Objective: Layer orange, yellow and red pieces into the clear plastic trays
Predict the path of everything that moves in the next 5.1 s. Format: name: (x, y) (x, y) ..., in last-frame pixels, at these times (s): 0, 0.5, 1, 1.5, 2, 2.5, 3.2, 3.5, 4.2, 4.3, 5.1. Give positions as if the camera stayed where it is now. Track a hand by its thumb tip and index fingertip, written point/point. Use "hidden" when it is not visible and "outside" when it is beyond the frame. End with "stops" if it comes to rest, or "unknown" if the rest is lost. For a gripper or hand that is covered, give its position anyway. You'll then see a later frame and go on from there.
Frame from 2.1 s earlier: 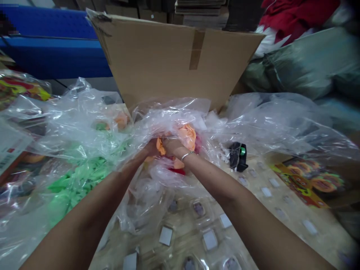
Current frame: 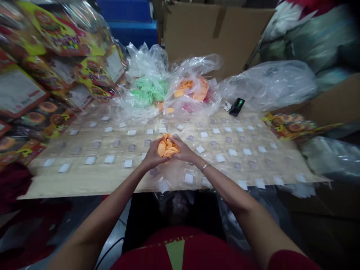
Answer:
round orange slice: hidden (181, 130) (177, 124) (181, 126) stops
round orange slice: (169, 110) (169, 110) (169, 110) (169, 111) (159, 127) (161, 129) (165, 129) stops
round orange slice: hidden hidden hidden (147, 147) (144, 144) (147, 128) (150, 130) stops
round orange slice: hidden hidden hidden hidden hidden (145, 140) (145, 140) (146, 141) (129, 136) (120, 135) (121, 124)
round orange slice: (179, 93) (179, 93) (179, 93) (179, 93) (179, 93) (179, 93) (178, 96) (179, 97) (129, 132) (130, 132) (136, 129)
left hand: (169, 158)/(162, 138) (162, 153)/(156, 147) (156, 150)/(154, 148) (150, 146)/(149, 145) (148, 144)/(144, 147) (145, 127)/(147, 128) (142, 133)/(141, 132) (146, 145)/(144, 140) (131, 140)/(128, 138) (124, 138)/(118, 135) (120, 124)/(121, 123)
right hand: (170, 156)/(166, 139) (183, 128)/(182, 126) (179, 124)/(176, 121) (168, 111)/(171, 109) (161, 126)/(160, 124) (164, 127)/(161, 126) (177, 97)/(180, 94) (179, 99)/(179, 95) (131, 132)/(129, 132) (129, 131)/(129, 130) (140, 117)/(138, 113)

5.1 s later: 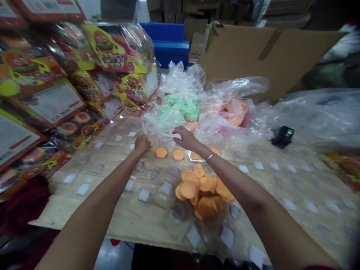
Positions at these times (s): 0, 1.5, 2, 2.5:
left hand: (149, 142)/(150, 140) outside outside outside
right hand: (175, 139)/(173, 135) outside unknown

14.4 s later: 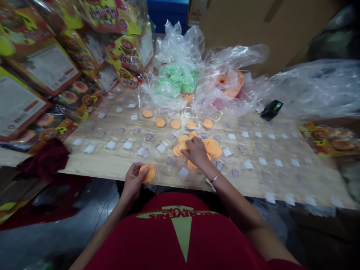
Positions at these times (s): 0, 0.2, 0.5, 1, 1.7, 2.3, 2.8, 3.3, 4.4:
clear plastic tray: (147, 173) (137, 176) (133, 176) (138, 177) (155, 174) (154, 175) (119, 177) (127, 173) (149, 176)
round orange slice: (147, 174) (137, 177) (133, 178) (138, 179) (155, 176) (154, 176) (120, 178) (128, 176) (148, 180)
round orange slice: hidden hidden (183, 148) (160, 149) stops
round orange slice: hidden hidden hidden hidden (186, 146) (184, 175) stops
round orange slice: hidden hidden hidden hidden hidden (184, 143) (143, 150) (140, 151) (140, 151)
left hand: (147, 167)/(142, 167) (139, 172)/(132, 169) (133, 174)/(127, 171) (136, 175)/(132, 172) (156, 172)/(152, 170) (156, 172)/(152, 171) (114, 173)/(111, 175) (125, 170)/(123, 170) (148, 171)/(147, 173)
right hand: (184, 148)/(187, 145) (184, 150)/(184, 147) (185, 149)/(185, 151) (161, 143)/(157, 143) (188, 147)/(189, 151) (186, 149)/(186, 146) (145, 150)/(144, 148) (177, 138)/(174, 136) (184, 140)/(183, 138)

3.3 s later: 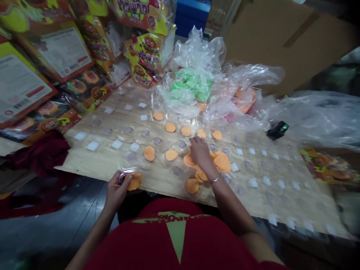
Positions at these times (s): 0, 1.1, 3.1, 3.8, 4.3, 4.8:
clear plastic tray: (132, 178) (155, 183) hidden (155, 182) stops
round orange slice: (133, 181) (154, 187) hidden (155, 183) stops
round orange slice: hidden hidden hidden (194, 157) (156, 136) (111, 139)
round orange slice: hidden hidden hidden (205, 145) (186, 131) (125, 105)
left hand: (134, 176)/(130, 176) (157, 180)/(155, 181) unknown
right hand: (189, 147)/(186, 144) (196, 149)/(194, 148) unknown

